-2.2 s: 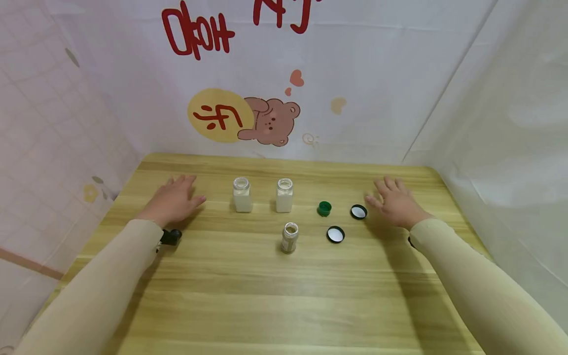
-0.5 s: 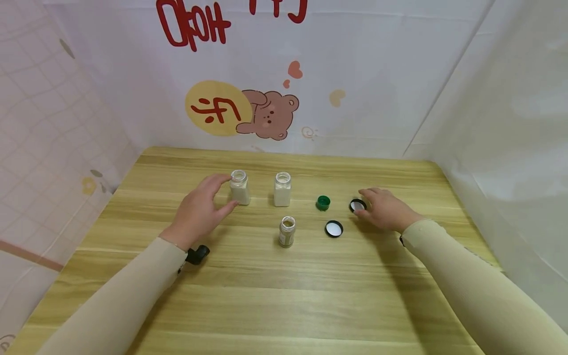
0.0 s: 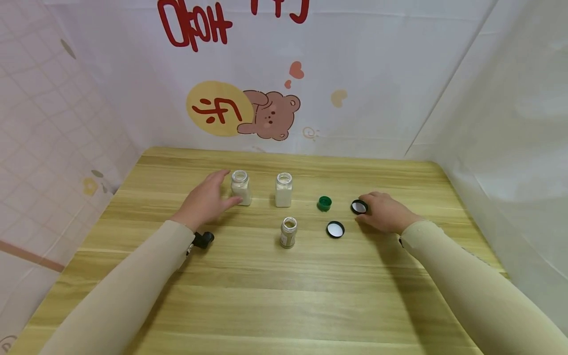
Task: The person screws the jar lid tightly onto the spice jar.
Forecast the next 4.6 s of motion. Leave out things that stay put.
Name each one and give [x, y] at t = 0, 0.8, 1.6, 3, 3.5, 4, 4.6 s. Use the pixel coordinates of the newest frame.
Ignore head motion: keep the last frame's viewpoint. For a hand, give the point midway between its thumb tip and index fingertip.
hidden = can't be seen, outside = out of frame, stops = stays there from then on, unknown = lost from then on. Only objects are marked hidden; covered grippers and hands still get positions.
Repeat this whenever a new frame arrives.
black jar lid with white liner: [359, 207] [359, 207] [358, 208] [348, 194] [333, 186] [314, 177] [290, 167]
right hand: [360, 209] [362, 209] [361, 209] [350, 198] [333, 190] [315, 181] [290, 172]

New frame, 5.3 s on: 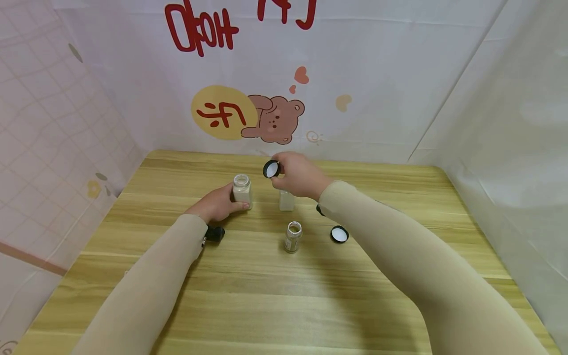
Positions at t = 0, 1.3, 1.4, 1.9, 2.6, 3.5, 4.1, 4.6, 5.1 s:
black jar lid with white liner: [272, 169] [257, 179] [257, 179] [257, 178] [251, 176] [241, 180] stops
right hand: [272, 176] [261, 185] [260, 185] [258, 184] [252, 181] [243, 183] stops

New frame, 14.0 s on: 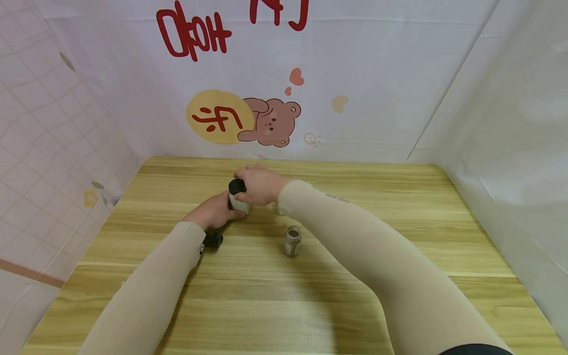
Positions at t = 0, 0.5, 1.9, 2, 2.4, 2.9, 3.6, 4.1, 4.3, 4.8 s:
right hand: [234, 188] [235, 189] [236, 191] [236, 192] [235, 190] [236, 193] [235, 191] [236, 192] [236, 192] [243, 178]

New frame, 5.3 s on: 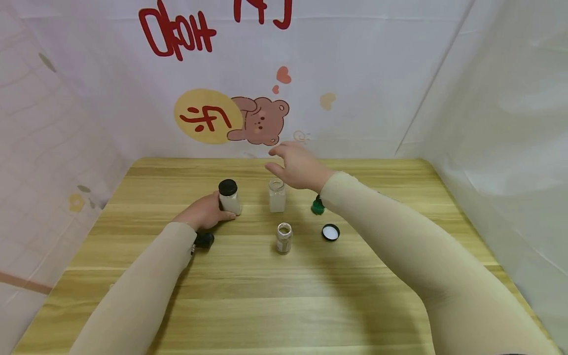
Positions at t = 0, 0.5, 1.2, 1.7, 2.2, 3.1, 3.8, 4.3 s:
right hand: [268, 159] [305, 166] [325, 200] [327, 224] [333, 237] stops

